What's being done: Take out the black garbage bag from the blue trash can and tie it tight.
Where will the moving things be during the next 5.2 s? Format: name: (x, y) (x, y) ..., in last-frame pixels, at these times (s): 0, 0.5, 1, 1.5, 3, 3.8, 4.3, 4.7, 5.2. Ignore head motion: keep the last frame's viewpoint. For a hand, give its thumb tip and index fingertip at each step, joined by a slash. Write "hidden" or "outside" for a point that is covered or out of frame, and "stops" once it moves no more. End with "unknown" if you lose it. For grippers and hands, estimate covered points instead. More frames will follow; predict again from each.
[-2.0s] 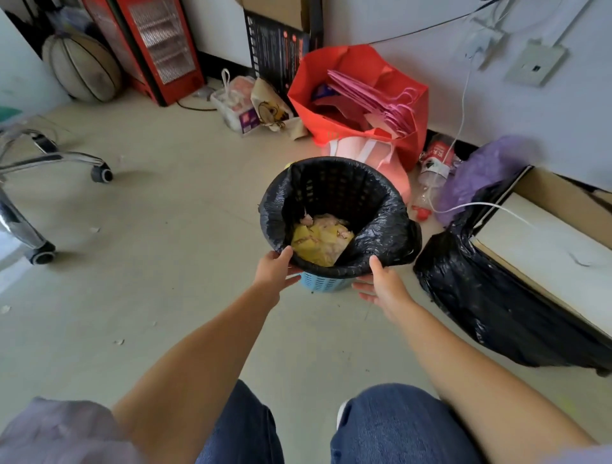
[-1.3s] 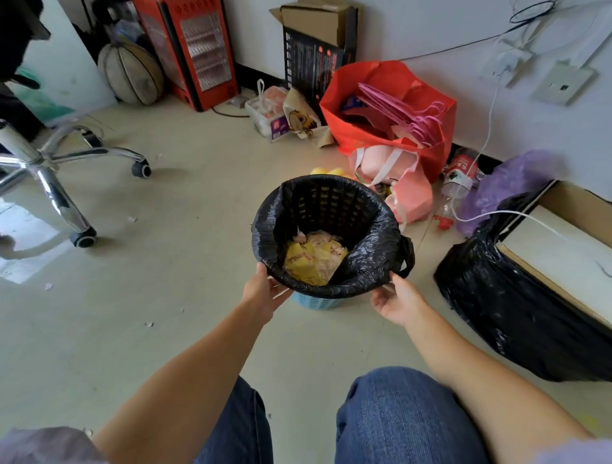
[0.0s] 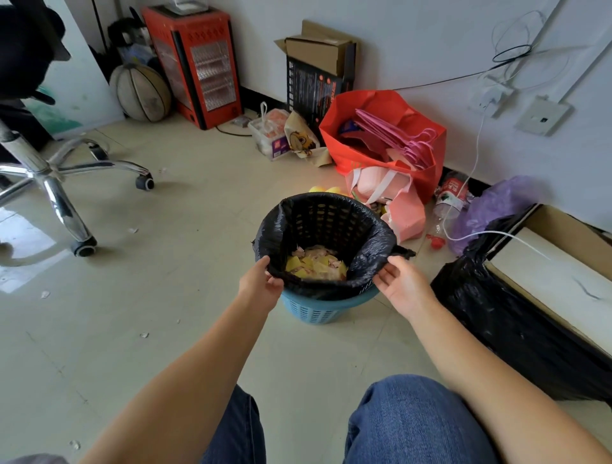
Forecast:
black garbage bag: (325, 249) (323, 249) (325, 246) (324, 247) (323, 231) (367, 253) (352, 307) (357, 308) (358, 292)
blue plastic trash can: (323, 268) (323, 268) (323, 268) (323, 268) (317, 252) (239, 236) stops
left hand: (272, 260)/(273, 264) (252, 254)/(251, 252) (252, 212)/(266, 219) (250, 202)/(258, 196) (295, 278)/(299, 277) (250, 266)/(250, 267) (256, 262)/(255, 272) (355, 239)/(355, 258) (298, 226)/(299, 228)
right hand: (385, 258)/(385, 256) (400, 234)/(399, 234) (394, 212)/(392, 202) (388, 221)/(392, 222) (348, 185)/(344, 187) (377, 176)/(375, 176) (374, 260)/(382, 267) (372, 272)/(364, 269) (413, 233)/(417, 246)

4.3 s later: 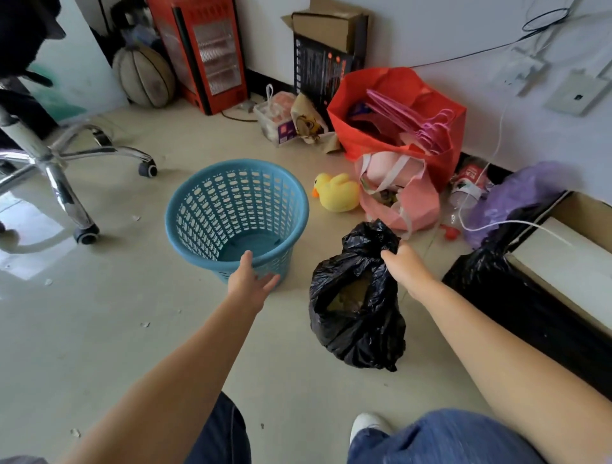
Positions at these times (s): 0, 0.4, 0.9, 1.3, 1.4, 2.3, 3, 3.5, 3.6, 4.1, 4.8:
black garbage bag: (359, 301) (364, 302) (366, 286) (367, 283) (363, 283) (351, 295) (352, 313) (351, 311) (348, 311) (336, 320) (334, 317)
left hand: (256, 251)/(256, 262) (362, 227)/(362, 248) (300, 213)/(301, 215) (321, 256)/(327, 216) (299, 253)/(310, 204) (375, 238)/(364, 193) (347, 253)/(358, 247) (318, 258)/(313, 265) (301, 270)/(298, 281) (238, 309)/(243, 314) (326, 280)/(331, 282)
right hand: (383, 251)/(391, 258) (381, 264)/(372, 260) (428, 221)/(432, 236) (430, 217)/(432, 221) (437, 206)/(436, 198) (366, 217)/(353, 235) (369, 266)/(353, 244) (394, 236)/(382, 239) (414, 239)/(404, 242) (451, 319)/(443, 318) (390, 242)/(382, 239)

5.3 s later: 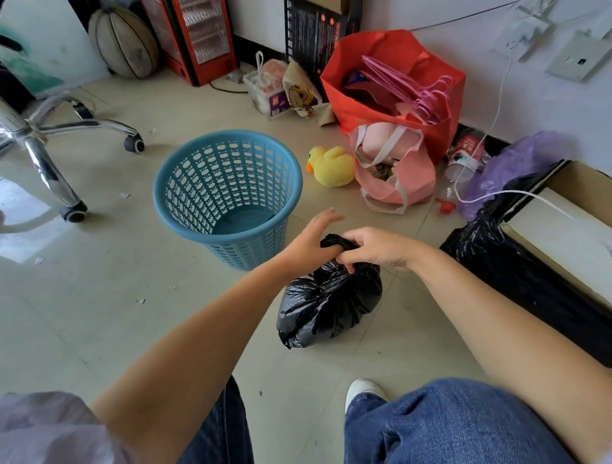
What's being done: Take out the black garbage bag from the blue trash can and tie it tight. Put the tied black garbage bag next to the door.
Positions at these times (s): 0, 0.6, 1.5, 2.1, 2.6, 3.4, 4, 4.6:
black garbage bag: (330, 297) (328, 283) hidden hidden hidden hidden hidden hidden
left hand: (340, 248)/(344, 224) (331, 234)/(329, 241) unknown
right hand: (339, 262)/(338, 265) (363, 233)/(365, 241) unknown

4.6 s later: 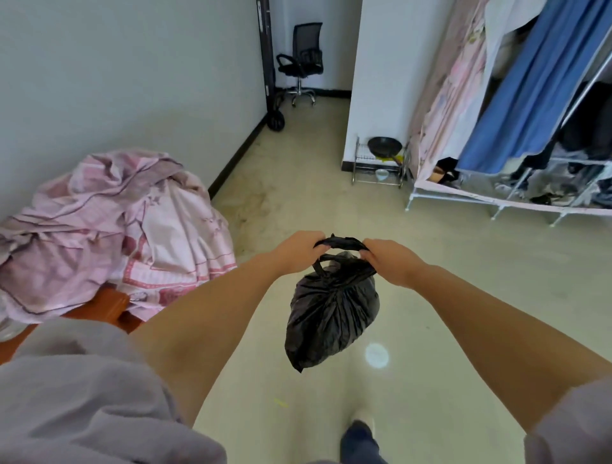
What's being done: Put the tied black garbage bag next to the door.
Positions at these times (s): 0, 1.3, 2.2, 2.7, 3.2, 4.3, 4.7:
black garbage bag: (331, 311) (310, 122) (295, 83) (298, 75) (287, 72) (270, 107) (271, 120)
left hand: (325, 243)/(318, 252) (305, 90)/(304, 97) (289, 62)/(289, 64) (291, 57)/(291, 58) (278, 59)/(278, 63) (245, 76)/(242, 69) (246, 79)/(244, 72)
right hand: (361, 249)/(367, 257) (319, 90)/(322, 94) (298, 60)/(299, 64) (299, 56)/(300, 60) (284, 55)/(286, 56) (265, 94)/(267, 97) (267, 109)/(270, 111)

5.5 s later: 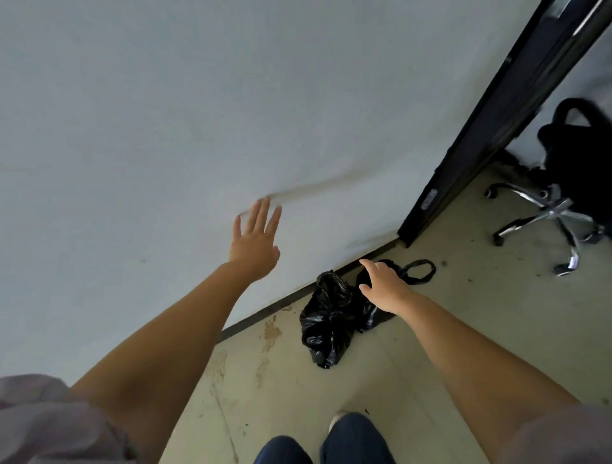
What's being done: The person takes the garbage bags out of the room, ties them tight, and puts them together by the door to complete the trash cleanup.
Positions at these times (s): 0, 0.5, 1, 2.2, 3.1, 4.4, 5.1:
left hand: (276, 241)/(274, 203) (203, 220)/(217, 218) outside unknown
right hand: (360, 283)/(361, 258) (356, 227)/(356, 234) (107, 318)/(130, 320) unknown

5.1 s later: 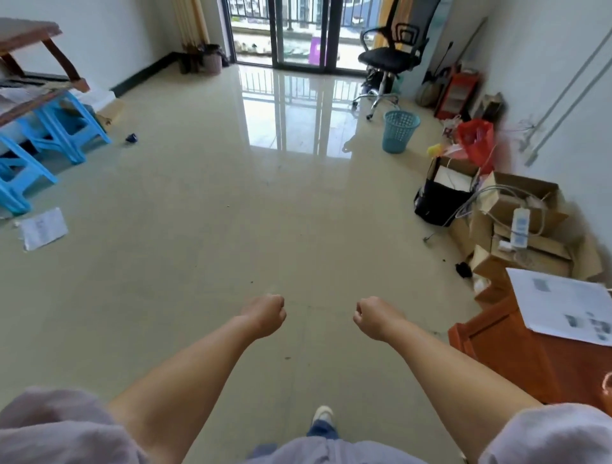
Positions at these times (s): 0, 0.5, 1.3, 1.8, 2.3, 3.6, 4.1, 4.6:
left hand: (281, 305)/(279, 308) (275, 171)/(272, 178) (274, 76)/(273, 83) (247, 48)/(245, 55) (232, 30)/(231, 36) outside/(206, 5) (197, 1)/(197, 5) (199, 25)/(200, 26)
right hand: (357, 308)/(361, 314) (321, 169)/(324, 176) (304, 78)/(306, 84) (267, 49)/(269, 55) (252, 33)/(255, 38) (225, 3)/(227, 8) (215, 3)/(217, 8) (215, 23)/(217, 27)

